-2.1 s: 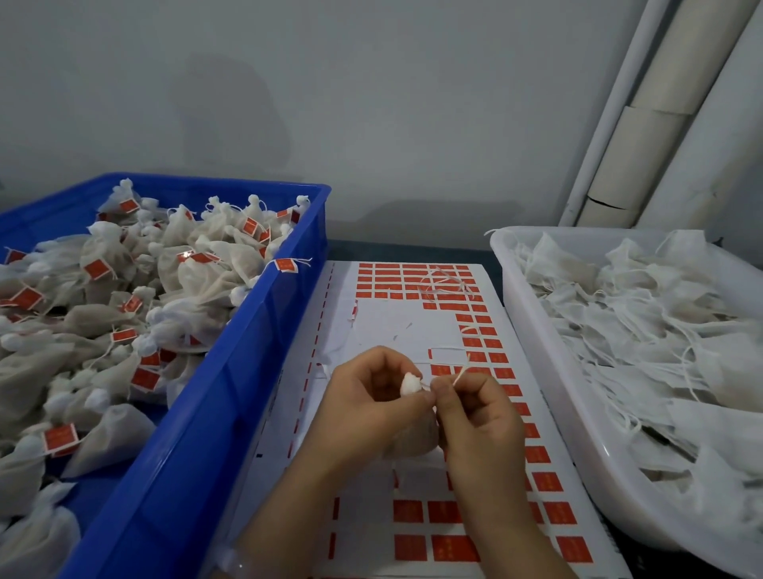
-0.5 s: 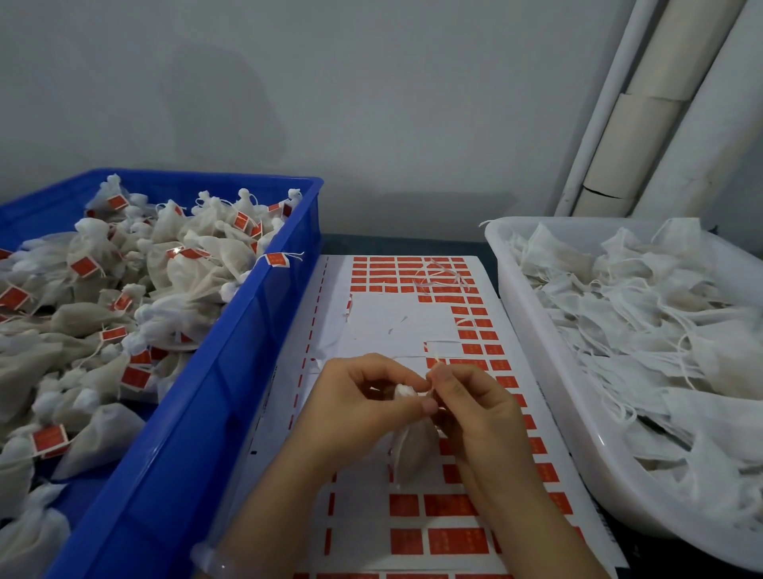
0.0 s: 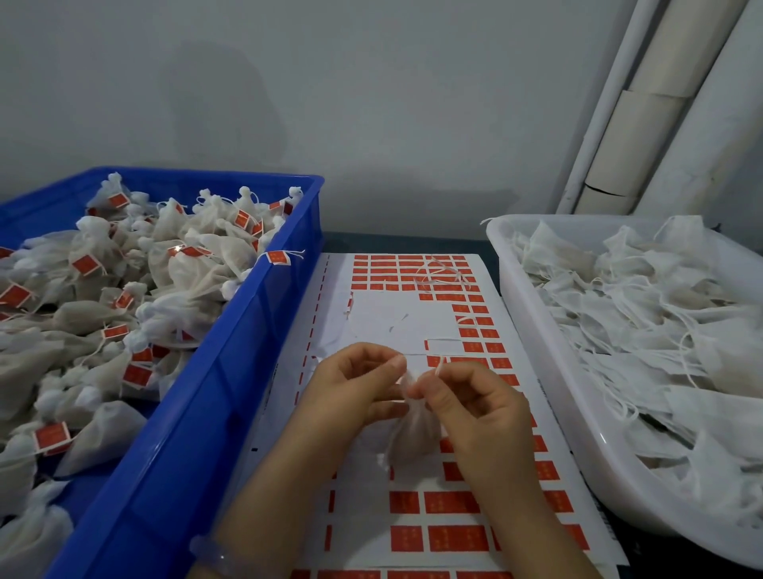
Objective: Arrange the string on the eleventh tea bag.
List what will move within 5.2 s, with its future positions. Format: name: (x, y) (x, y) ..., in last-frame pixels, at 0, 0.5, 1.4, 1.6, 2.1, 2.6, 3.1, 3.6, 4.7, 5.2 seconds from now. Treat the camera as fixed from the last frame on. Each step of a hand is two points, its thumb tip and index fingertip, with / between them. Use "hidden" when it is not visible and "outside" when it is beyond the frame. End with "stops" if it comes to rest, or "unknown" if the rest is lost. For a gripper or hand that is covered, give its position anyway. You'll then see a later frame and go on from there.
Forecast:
white tea bag with string: (412, 432) (413, 439) (413, 422) (413, 435) (425, 415) (419, 408) (414, 429) (419, 431) (437, 426) (426, 440)
left hand: (410, 366)/(410, 362) (415, 393)/(424, 409) (406, 369)/(418, 373) (426, 380)/(423, 383) (402, 400)/(423, 400) (438, 381)/(444, 370) (442, 373)/(445, 351) (433, 370)/(442, 350) (445, 380)/(450, 374) (448, 386)/(444, 383)
right hand: (427, 381)/(421, 379) (461, 365)/(443, 367) (477, 354)/(451, 372) (459, 365)/(428, 375) (434, 373)/(424, 382) (441, 372)/(433, 368) (439, 374)/(407, 364) (426, 378)/(398, 368) (447, 374)/(435, 373) (450, 374)/(422, 371)

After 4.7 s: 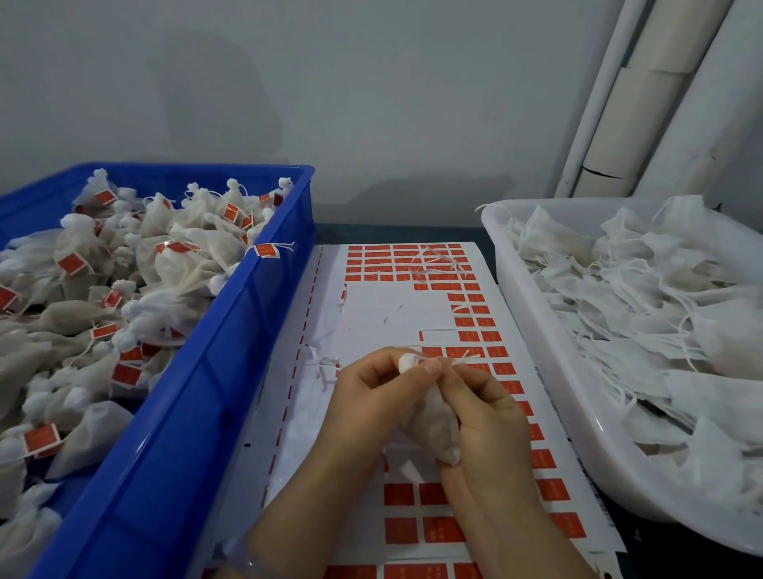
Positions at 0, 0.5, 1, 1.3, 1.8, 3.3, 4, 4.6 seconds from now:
white tea bag with string: (432, 418) (419, 433) (409, 440) (413, 429) (416, 402) (408, 439) (407, 434) (415, 421)
left hand: (438, 372)/(444, 365) (441, 378)/(437, 374) (422, 373)/(434, 368) (423, 384)/(424, 371) (416, 354)/(417, 333) (413, 367)/(427, 373) (405, 358)/(418, 373) (429, 382)/(422, 371)
right hand: (441, 365)/(429, 364) (442, 366)/(415, 362) (430, 362)/(399, 367) (434, 353)/(408, 354) (419, 367)/(422, 360) (414, 382)/(420, 386) (410, 378)/(405, 348) (425, 363)/(418, 371)

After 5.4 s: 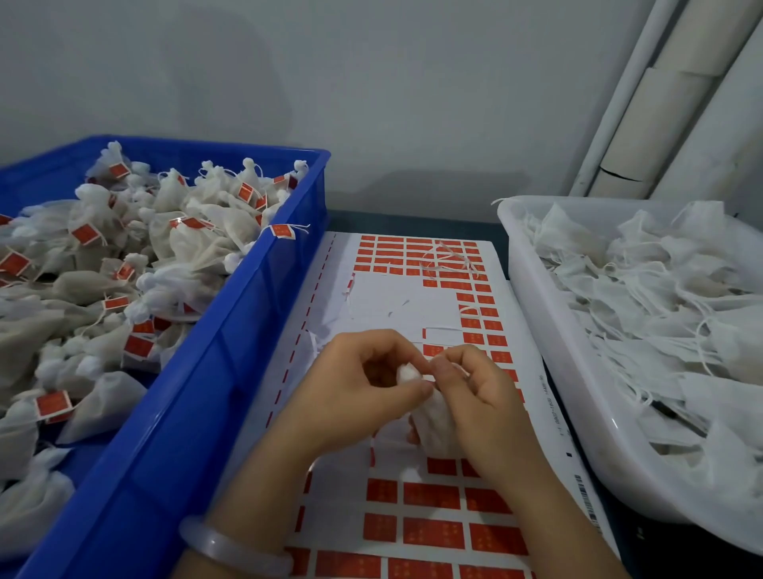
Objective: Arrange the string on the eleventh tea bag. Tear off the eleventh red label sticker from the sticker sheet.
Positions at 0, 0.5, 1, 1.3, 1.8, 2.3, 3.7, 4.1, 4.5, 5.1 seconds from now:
white tea bag with string: (433, 420) (437, 428) (436, 426) (430, 421) (427, 426) (413, 433) (358, 369) (361, 370) (359, 378) (331, 350)
left hand: (430, 383)/(435, 371) (427, 406)/(442, 378) (418, 393)/(434, 381) (415, 387)/(418, 385) (437, 398)/(436, 390) (418, 393)/(421, 402) (347, 312)/(355, 320) (351, 314)/(361, 321) (350, 321)/(360, 327) (308, 301)/(321, 301)
right hand: (436, 349)/(426, 364) (436, 349)/(419, 366) (440, 348)/(425, 368) (452, 345)/(435, 365) (464, 339)/(444, 360) (455, 335)/(451, 359) (368, 467)/(355, 459) (368, 442)/(373, 451) (380, 433)/(384, 442) (432, 362)/(442, 358)

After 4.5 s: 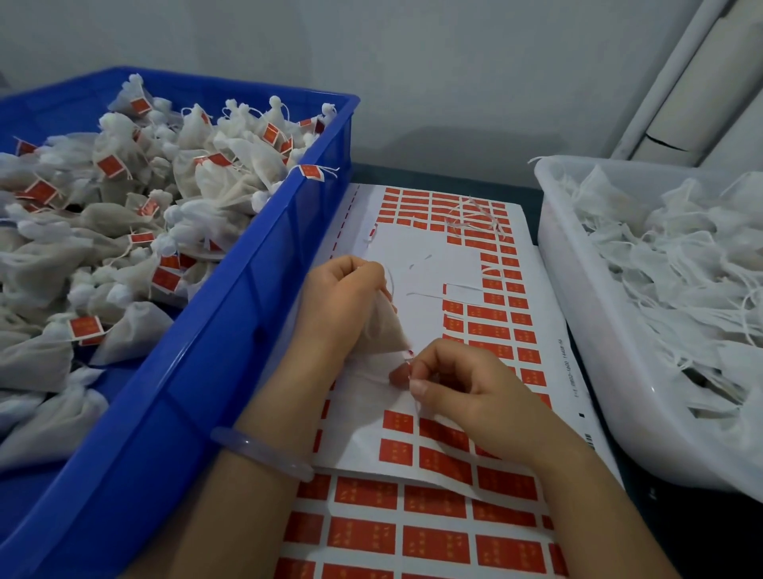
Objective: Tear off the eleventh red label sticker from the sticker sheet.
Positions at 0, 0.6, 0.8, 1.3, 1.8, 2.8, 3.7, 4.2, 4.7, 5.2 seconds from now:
white tea bag with string: (381, 326) (359, 292) (363, 294) (364, 295) (368, 299) (372, 301) stops
left hand: (376, 269)/(386, 276) (339, 240)/(352, 241) (342, 243)/(356, 243) (348, 245)/(356, 244) (353, 245)/(356, 241) (354, 242)/(361, 243) (355, 248)/(366, 249) (359, 242)/(369, 251) stops
right hand: (401, 379)/(406, 387) (457, 315)/(468, 312) (465, 312)/(485, 293) (403, 422)/(390, 426) (399, 417)/(399, 403) (389, 412)/(398, 414) (403, 400)/(406, 367) (416, 412)/(386, 396) (409, 416)/(397, 421) (415, 417)/(389, 420)

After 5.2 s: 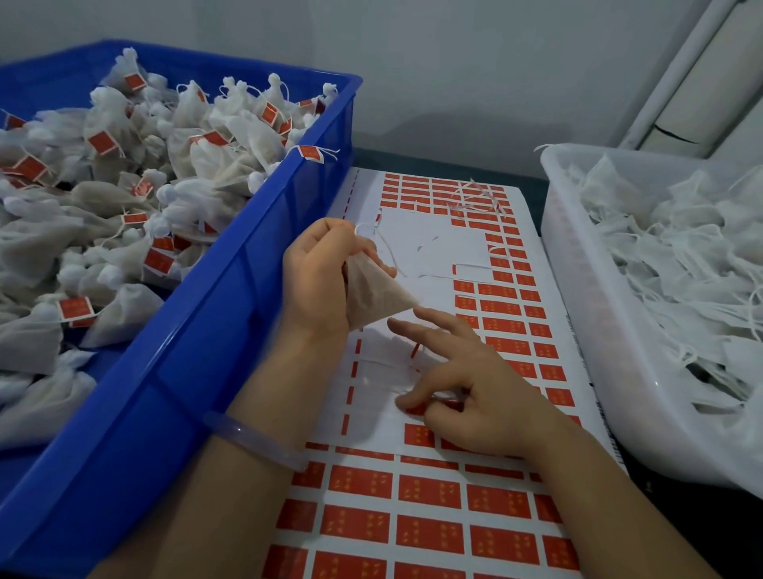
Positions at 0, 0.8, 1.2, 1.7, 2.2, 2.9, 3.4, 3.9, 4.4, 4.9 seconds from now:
white tea bag with string: (373, 293) (379, 317) (374, 311) (375, 310) (375, 311) stops
left hand: (362, 226)/(368, 238) (372, 279)/(374, 283) (364, 270)/(363, 274) (364, 269)/(364, 273) (365, 269)/(365, 268) (367, 271)/(366, 274) stops
right hand: (412, 407)/(386, 410) (417, 411)/(416, 396) (420, 415)/(374, 397) (414, 415)/(407, 414) (430, 411)/(420, 412) (410, 410)/(413, 405) (412, 413)/(411, 410) (411, 415)/(404, 410) (413, 419)/(405, 410) (410, 413)/(411, 408)

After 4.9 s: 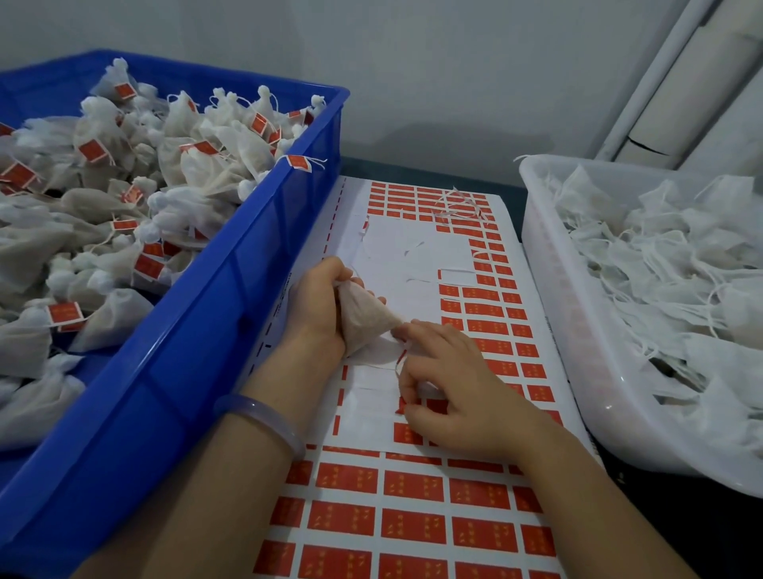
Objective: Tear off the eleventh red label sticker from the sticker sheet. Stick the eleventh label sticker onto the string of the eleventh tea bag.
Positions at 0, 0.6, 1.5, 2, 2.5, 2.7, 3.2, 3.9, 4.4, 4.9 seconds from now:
white tea bag with string: (364, 319) (365, 316) (366, 316) (366, 316) (364, 318) (365, 317) (373, 318) (396, 354) (399, 365) (402, 375)
small red label sticker: (403, 406) (403, 406) (416, 403) (417, 400) (432, 382) (435, 378) (461, 343) (481, 233) (435, 303) (428, 309)
left hand: (354, 277)/(356, 278) (353, 275)/(354, 273) (355, 276)/(355, 270) (356, 274)/(356, 273) (357, 275)/(355, 273) (357, 272)/(354, 270) (374, 272)/(376, 270) (426, 291)/(451, 279) (436, 315)/(460, 272) (446, 324)/(464, 269)
right hand: (395, 411)/(396, 406) (397, 409)/(385, 391) (411, 400)/(398, 395) (413, 404)/(381, 359) (432, 368)/(447, 294) (437, 365)/(453, 295) (466, 329)/(492, 273) (495, 238)/(510, 201) (448, 297)/(466, 267) (446, 307)/(472, 264)

